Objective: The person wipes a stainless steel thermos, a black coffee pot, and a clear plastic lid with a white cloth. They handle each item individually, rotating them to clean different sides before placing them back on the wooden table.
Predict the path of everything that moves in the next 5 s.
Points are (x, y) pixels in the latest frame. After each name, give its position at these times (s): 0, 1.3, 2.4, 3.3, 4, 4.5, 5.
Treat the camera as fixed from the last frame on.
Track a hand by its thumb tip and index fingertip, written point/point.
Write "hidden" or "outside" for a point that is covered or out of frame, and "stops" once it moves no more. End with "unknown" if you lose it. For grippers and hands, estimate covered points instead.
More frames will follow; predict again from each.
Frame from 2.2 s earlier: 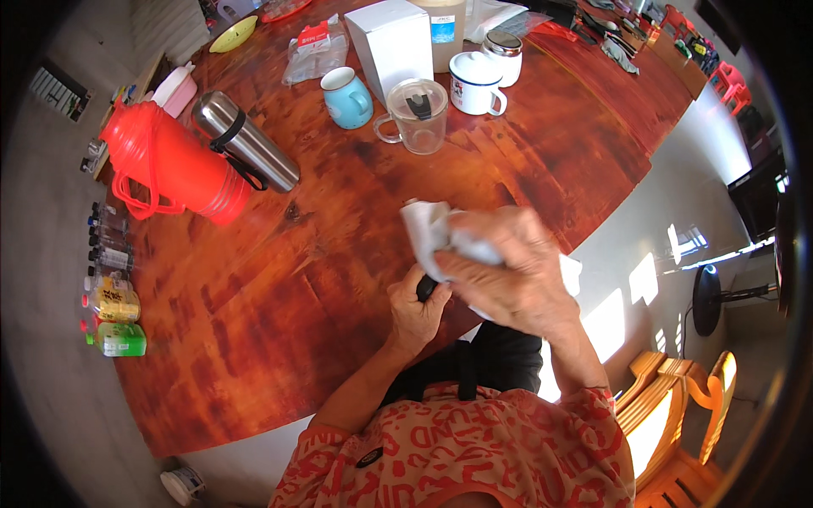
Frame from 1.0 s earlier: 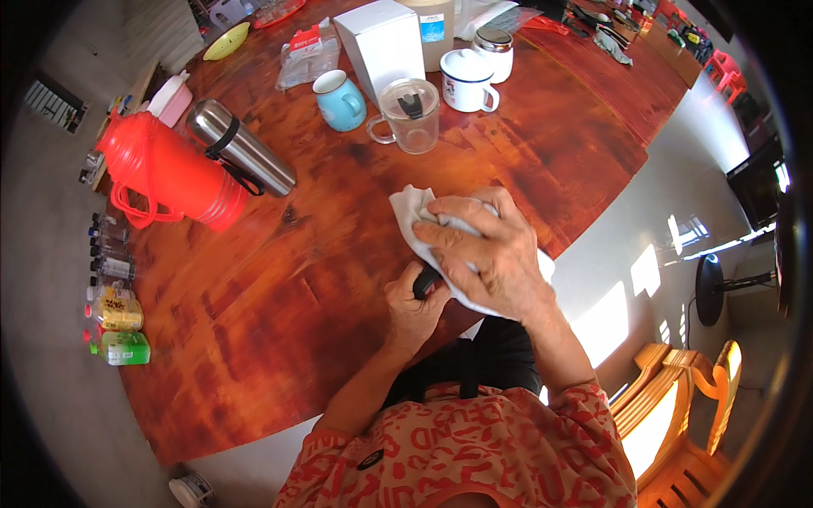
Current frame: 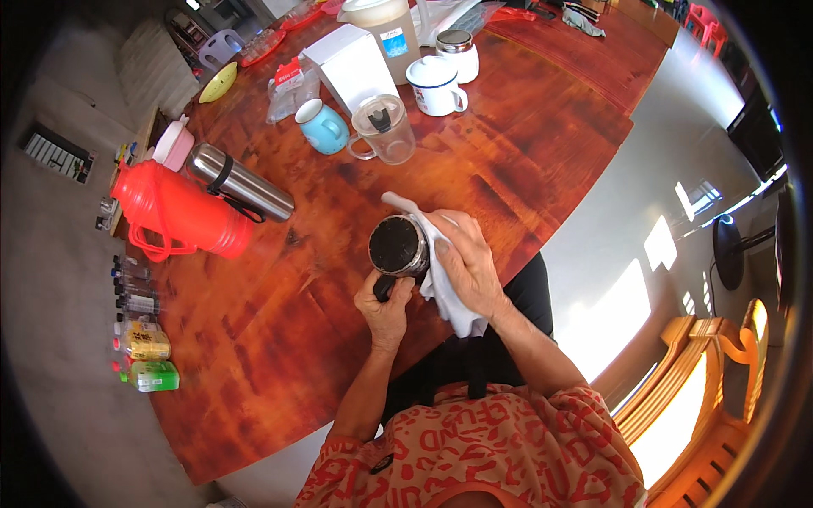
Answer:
black insulated mug with handle: (400, 250) (427, 258) (435, 274) (441, 270) (439, 269) stops
white cloth: (441, 273) (477, 262) (463, 261) (463, 255) (470, 304) (472, 294) (491, 309)
left hand: (407, 278)/(400, 272) (427, 284)/(403, 270) (461, 288)/(404, 249) (465, 286)/(415, 222) (459, 286)/(424, 228) (457, 286)/(422, 230) (467, 289)/(417, 232)
right hand: (438, 245)/(430, 216) (473, 244)/(465, 212) (420, 240)/(410, 249) (437, 228)/(422, 236) (469, 257)/(456, 235) (473, 282)/(468, 231) (474, 268)/(453, 239)

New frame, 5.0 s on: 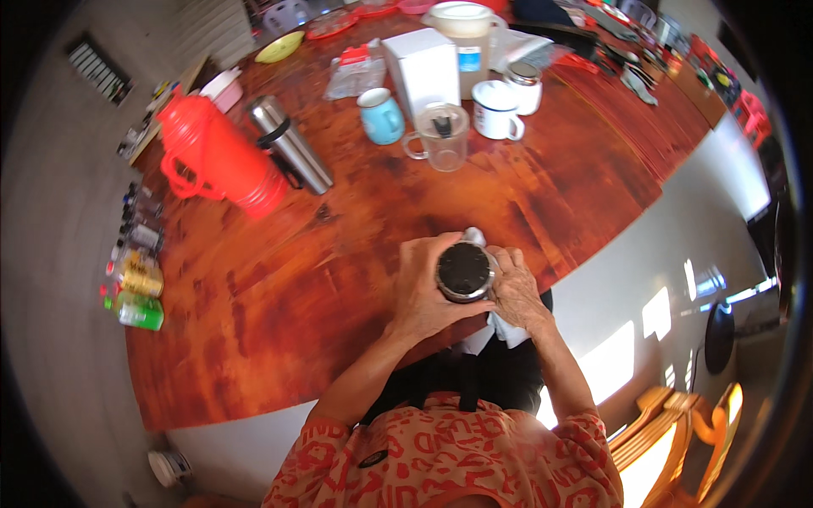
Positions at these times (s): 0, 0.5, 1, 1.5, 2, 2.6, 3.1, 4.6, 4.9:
black insulated mug with handle: (462, 274) (474, 275) (473, 280) (480, 273) (486, 273) (502, 286) (485, 282) (458, 253) (439, 220)
white cloth: (506, 325) (495, 247) (470, 242) (488, 294) (475, 247) (483, 238) (458, 231) (489, 240) (478, 241)
left hand: (487, 302)/(459, 236) (478, 317)/(414, 253) (498, 309)/(448, 243) (492, 303)/(464, 235) (483, 314)/(470, 247) (482, 314)/(475, 253) (494, 308)/(484, 245) (459, 275)/(437, 284) (412, 250)/(429, 275)
right hand: (491, 287)/(480, 255) (500, 236)/(491, 207) (486, 245)/(457, 241) (474, 232)/(455, 212) (524, 274)/(515, 262) (528, 315)/(529, 301) (483, 271)/(481, 237) (487, 263)/(493, 232) (461, 285)/(479, 234)

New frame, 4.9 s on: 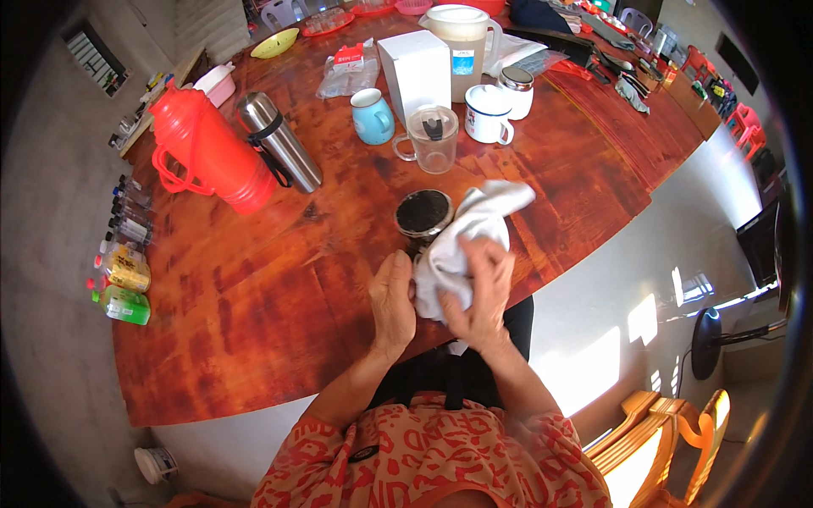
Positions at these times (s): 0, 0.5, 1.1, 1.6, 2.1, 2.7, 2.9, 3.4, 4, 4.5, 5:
black insulated mug with handle: (424, 222) (420, 223) (407, 236) (421, 258) (392, 268) (397, 289) (388, 280) (413, 246) (386, 264) stops
white cloth: (462, 244) (450, 265) (457, 282) (486, 291) (452, 303) (457, 315) (458, 323) (463, 313) (463, 282) (437, 294) (457, 314)
left hand: (397, 252)/(413, 277) (381, 247)/(402, 277) (353, 241)/(371, 281) (363, 248)/(368, 283) (353, 234)/(364, 234) (359, 237)/(371, 246) (342, 236)/(348, 236) (372, 258)/(356, 227) (412, 286)/(382, 246) (413, 279)/(383, 246) (401, 277)/(372, 223)
right hand: (445, 287)/(464, 237) (443, 278)/(468, 229) (464, 277)/(470, 237) (474, 250)/(454, 247) (456, 307)/(449, 257) (449, 280)/(430, 264) (452, 284)/(430, 268) (475, 273)/(457, 244) (446, 293)/(470, 236) (429, 291)/(433, 247) (431, 285)/(426, 263)

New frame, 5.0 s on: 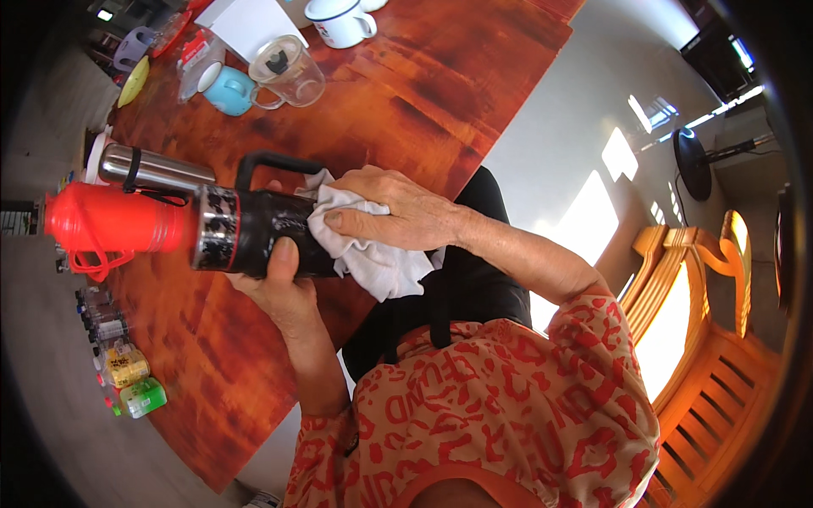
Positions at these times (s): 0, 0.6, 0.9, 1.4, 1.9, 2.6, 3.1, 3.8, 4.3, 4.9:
black insulated mug with handle: (269, 234) (272, 225) (292, 260) (286, 264) (320, 277) (302, 273) (278, 255) (326, 273) (323, 299) (273, 244)
white cloth: (371, 248) (379, 261) (296, 236) (324, 229) (378, 234) (415, 248) (335, 264) (380, 217) (404, 239) (369, 265)
left hand: (294, 237)/(244, 198) (308, 232)/(244, 212) (342, 286)/(280, 228) (340, 305)/(264, 216) (369, 316)/(293, 226) (326, 317)/(268, 209) (332, 284)/(279, 223) (366, 321)/(301, 217) (359, 361)/(314, 242) (312, 247)/(244, 228)
right hand: (329, 228)/(325, 203) (349, 237)/(354, 227) (297, 238)/(251, 204) (325, 241)/(291, 220) (330, 217)/(327, 210) (390, 254)/(368, 227) (335, 267)/(292, 216) (373, 218)/(342, 183) (372, 265)/(360, 250) (352, 240)/(332, 218)

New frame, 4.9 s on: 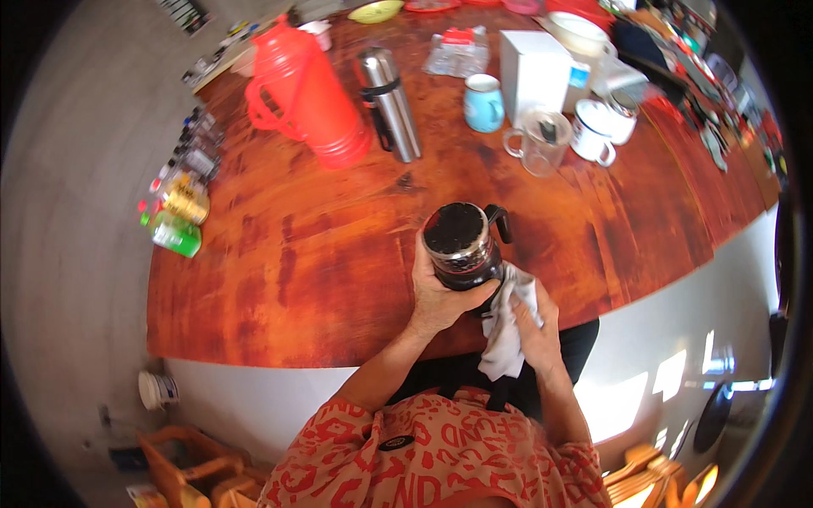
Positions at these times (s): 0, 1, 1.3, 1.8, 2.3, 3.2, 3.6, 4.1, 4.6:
black insulated mug with handle: (465, 254) (363, 156) (364, 153) stops
white cloth: (507, 324) (503, 273) (506, 263) (506, 263) (506, 263) (467, 276) (341, 276) (326, 266) (326, 266)
small thin white cloth: hidden hidden hidden hidden hidden (598, 355) (545, 292) (583, 142) (578, 173)
left hand: (493, 282)/(455, 223) (385, 154)/(344, 139) (389, 154)/(344, 138) (379, 161)/(338, 154) (535, 174)/(523, 177) (497, 276)/(496, 265) (350, 249)/(344, 241) (508, 151)/(501, 136) (505, 152)/(502, 169)
right hand: (512, 299)/(508, 272) (506, 255)/(506, 232) (528, 268)/(537, 235) (586, 362)/(583, 367) (567, 330)/(577, 330) (619, 382)/(623, 377) (547, 296)/(559, 267) (603, 138)/(602, 119) (579, 177)/(587, 150)

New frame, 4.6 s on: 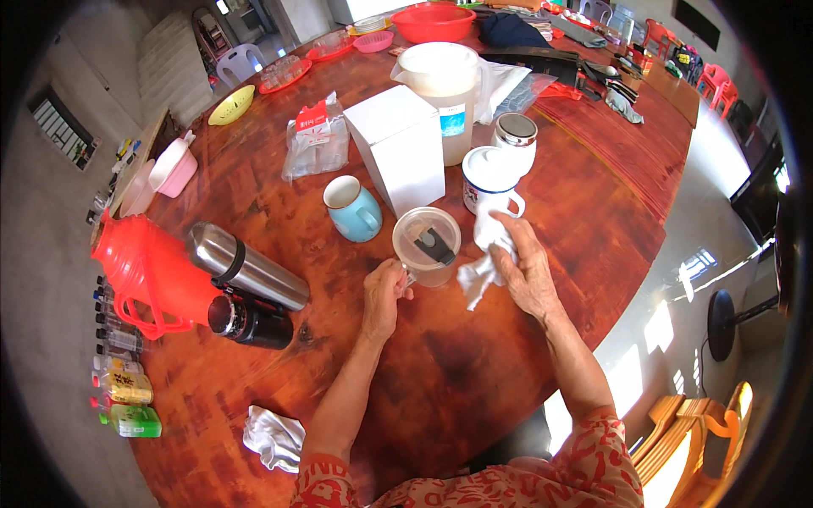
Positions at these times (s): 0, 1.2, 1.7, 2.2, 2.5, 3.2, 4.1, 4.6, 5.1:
small thin white cloth: (486, 254) (488, 295) (490, 388) (483, 387) (473, 389) (476, 414) (491, 403) (450, 370) (456, 398)
clear plastic mug with lid: (427, 246) (457, 388) (468, 386) (471, 378) (465, 377) (466, 370) (473, 374) (459, 381) (458, 375)
left hand: (395, 263)/(399, 284) (413, 401)/(427, 407) (434, 399)/(445, 405) (443, 391)/(437, 405) (448, 391)/(439, 404) (441, 385)/(446, 386) (450, 386)/(439, 396) (447, 389)/(440, 395) (444, 388)/(444, 391)
right hand: (489, 257)/(489, 220) (491, 322)/(481, 295) (501, 404)/(494, 392) (493, 399)/(484, 389) (484, 397)/(471, 387) (484, 422)/(468, 415) (502, 409)/(485, 396) (468, 387)/(452, 373) (461, 403)/(448, 397)

